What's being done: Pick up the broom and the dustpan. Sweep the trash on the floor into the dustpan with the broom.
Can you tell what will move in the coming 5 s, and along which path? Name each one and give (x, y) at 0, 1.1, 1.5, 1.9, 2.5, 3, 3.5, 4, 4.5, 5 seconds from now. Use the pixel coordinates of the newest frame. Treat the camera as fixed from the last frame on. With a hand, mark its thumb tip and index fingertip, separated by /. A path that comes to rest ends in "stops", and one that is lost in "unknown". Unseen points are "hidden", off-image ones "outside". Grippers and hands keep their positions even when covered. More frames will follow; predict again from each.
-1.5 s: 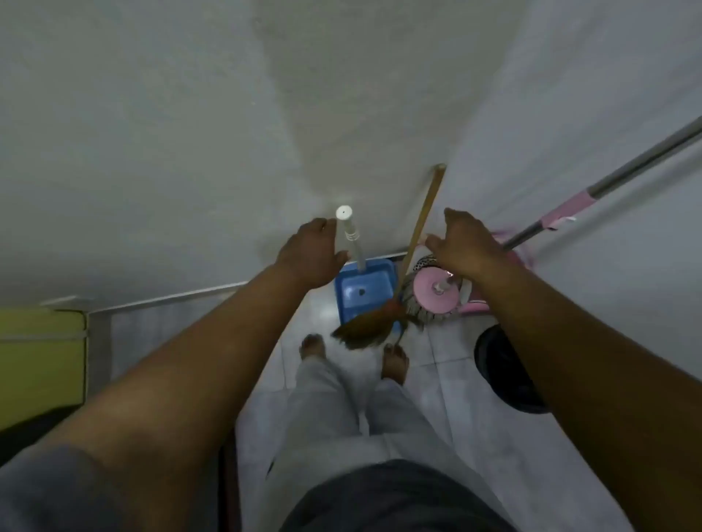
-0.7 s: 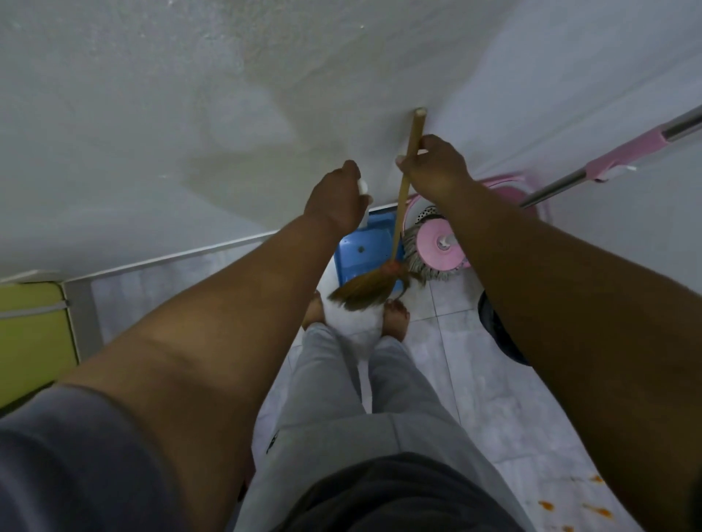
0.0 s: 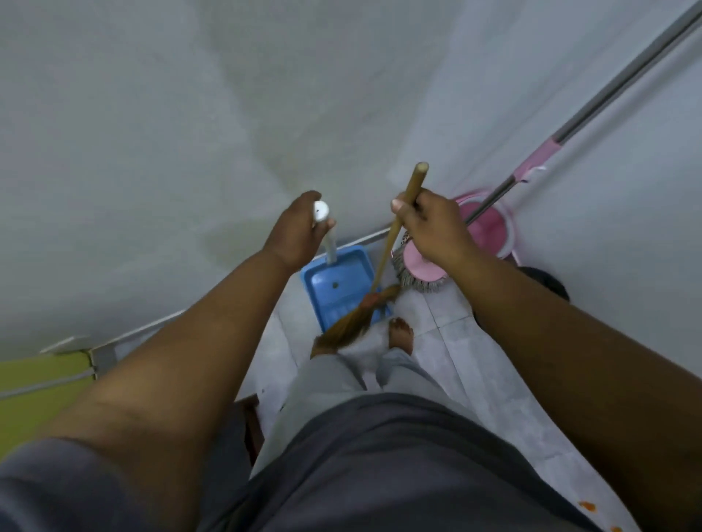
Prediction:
straw broom with wooden handle: (385, 258) outside outside outside outside outside outside outside outside outside
blue dustpan with white handle: (339, 285) (417, 455) outside outside outside outside outside outside outside outside
left hand: (328, 221)/(315, 200) (531, 450)/(529, 425) outside outside outside outside outside outside outside outside
right hand: (394, 201)/(394, 209) outside outside outside unknown

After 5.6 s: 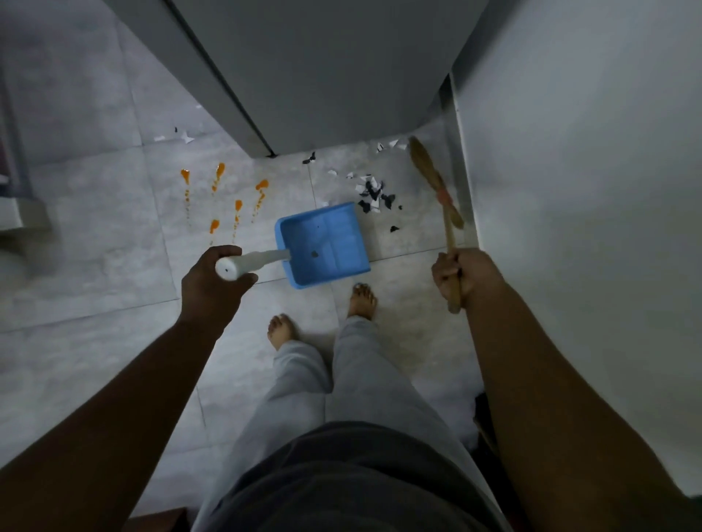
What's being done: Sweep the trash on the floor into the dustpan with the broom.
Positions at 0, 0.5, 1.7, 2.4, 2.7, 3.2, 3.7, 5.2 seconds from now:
straw broom with wooden handle: (448, 223) (409, 199) (362, 259) (398, 278) (383, 322) (368, 313) (364, 317) (348, 345)
blue dustpan with white handle: (319, 246) (286, 273) (226, 296) (226, 313) (207, 341) (205, 349) (206, 338) (204, 347)
black and white paper scraps: (373, 192) (373, 192) (359, 229) (361, 241) (361, 241) (361, 241) (361, 241) (308, 274)
left hand: (256, 278)/(240, 254) (221, 305)/(207, 283) (135, 338)/(120, 326) (126, 353)/(113, 339) (112, 365)/(100, 349) (119, 371)/(108, 358) (129, 363)/(118, 347) (138, 374)/(126, 358)
right hand: (447, 264)/(453, 257) (416, 218)/(413, 217) (401, 288)/(391, 292) (417, 310)/(411, 310) (408, 370)/(407, 374) (393, 352)/(382, 350) (393, 363)/(385, 368) (390, 398)/(383, 412)

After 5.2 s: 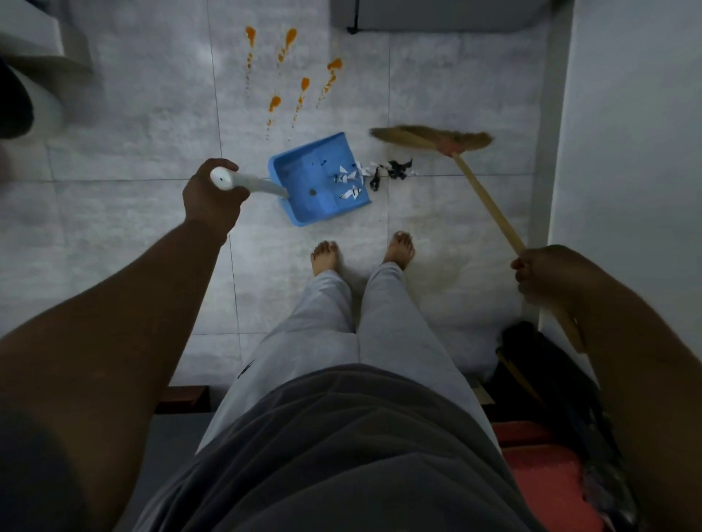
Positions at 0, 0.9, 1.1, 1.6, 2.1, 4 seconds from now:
straw broom with wooden handle: (485, 197) (452, 219) (420, 237) (451, 192) (373, 240) (509, 262)
blue dustpan with white handle: (316, 181) (295, 189) (290, 194) (272, 204) (249, 216) (350, 189)
black and white paper scraps: (367, 176) (315, 202) (310, 206) (298, 212) (285, 219) (333, 200)
left hand: (246, 193)/(234, 173) (223, 207)/(212, 186) (215, 221)/(204, 200) (189, 227)/(172, 211) (173, 251)/(155, 237) (274, 196)/(266, 176)
right hand: (520, 258)/(517, 266) (484, 269)/(484, 271) (447, 279)/(444, 279) (480, 236)/(481, 236) (418, 274)/(415, 281) (507, 296)/(514, 291)

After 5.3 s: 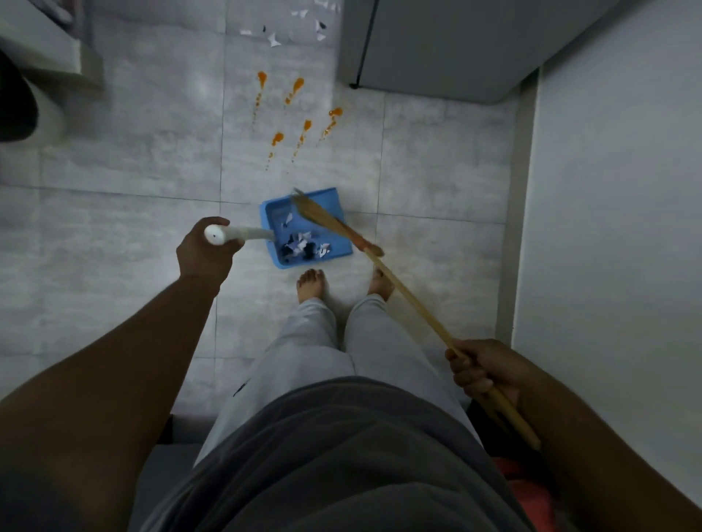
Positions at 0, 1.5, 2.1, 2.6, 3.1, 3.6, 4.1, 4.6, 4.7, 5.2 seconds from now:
straw broom with wooden handle: (408, 296) (175, 178) outside outside outside outside outside outside outside outside
blue dustpan with white handle: (303, 229) (54, 280) outside outside outside outside outside outside outside outside
black and white paper scraps: (303, 246) (80, 294) outside outside outside outside outside outside outside outside
left hand: (242, 239)/(228, 225) outside outside outside outside outside outside outside outside outside
right hand: (451, 347)/(455, 355) (248, 202)/(238, 215) (143, 27)/(126, 22) outside outside outside outside outside outside outside

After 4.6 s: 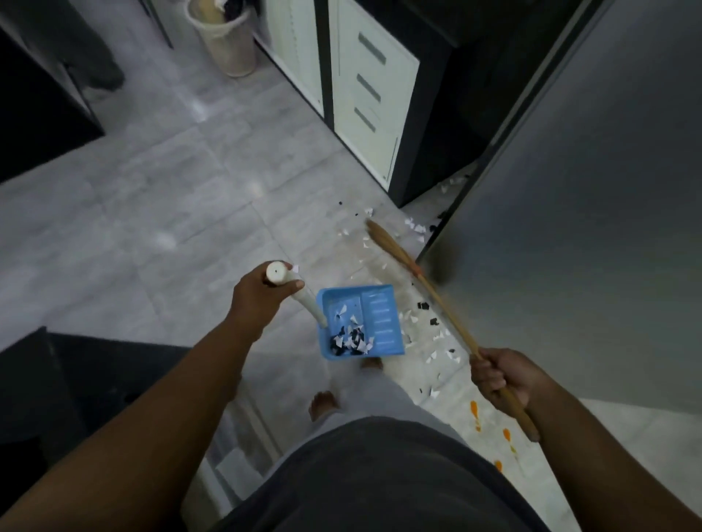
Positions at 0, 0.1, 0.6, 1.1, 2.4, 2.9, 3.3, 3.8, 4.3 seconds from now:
straw broom with wooden handle: (444, 307) (444, 293) (444, 249) (408, 237) (389, 381) (425, 384) (407, 341) (426, 341) (382, 293)
blue dustpan with white handle: (356, 321) (363, 305) (379, 240) (353, 193) (402, 286) (388, 262) (380, 243) (358, 229) (344, 215)
black and white paper scraps: (351, 339) (356, 321) (368, 252) (341, 201) (388, 285) (374, 263) (365, 246) (345, 234) (332, 220)
left hand: (302, 284)/(292, 268) (309, 264)/(298, 251) (331, 197)/(325, 182) (327, 151)/(328, 138) (397, 233)/(405, 224) (380, 206)/(387, 198) (369, 190)/(374, 181) (340, 180)/(344, 170) (327, 169)/(329, 158)
right hand: (477, 355)/(483, 361) (477, 339)/(483, 343) (468, 294)/(472, 295) (407, 284)/(404, 281) (355, 395)/(356, 396) (396, 402)/(398, 398) (386, 363)/(388, 358) (409, 363)/(411, 356) (366, 325)/(363, 317)

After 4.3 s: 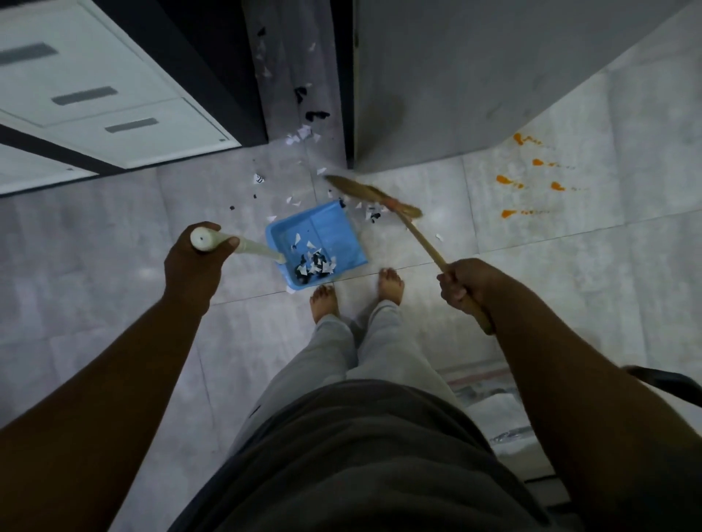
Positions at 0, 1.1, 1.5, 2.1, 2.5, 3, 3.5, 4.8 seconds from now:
straw broom with wooden handle: (421, 239) (401, 262) (384, 271) (349, 233) (340, 238) (306, 213) (268, 192) (269, 196)
blue dustpan with white handle: (314, 245) (262, 262) (227, 266) (205, 271) (202, 250) (158, 202) (96, 182) (112, 191)
black and white paper scraps: (314, 263) (260, 281) (229, 287) (212, 290) (207, 271) (161, 222) (94, 199) (112, 212)
left hand: (238, 239)/(222, 230) (181, 251)/(166, 239) (146, 274)/(128, 264) (114, 290)/(89, 283) (110, 271)/(86, 263) (64, 211)/(47, 202) (44, 182)/(30, 167) (34, 183)/(15, 170)
right hand: (447, 274)/(444, 277) (427, 295)/(430, 301) (395, 299)/(399, 293) (372, 263)/(374, 264) (373, 265)/(371, 267) (325, 238)/(321, 234) (291, 224)/(282, 221) (297, 232)/(285, 234)

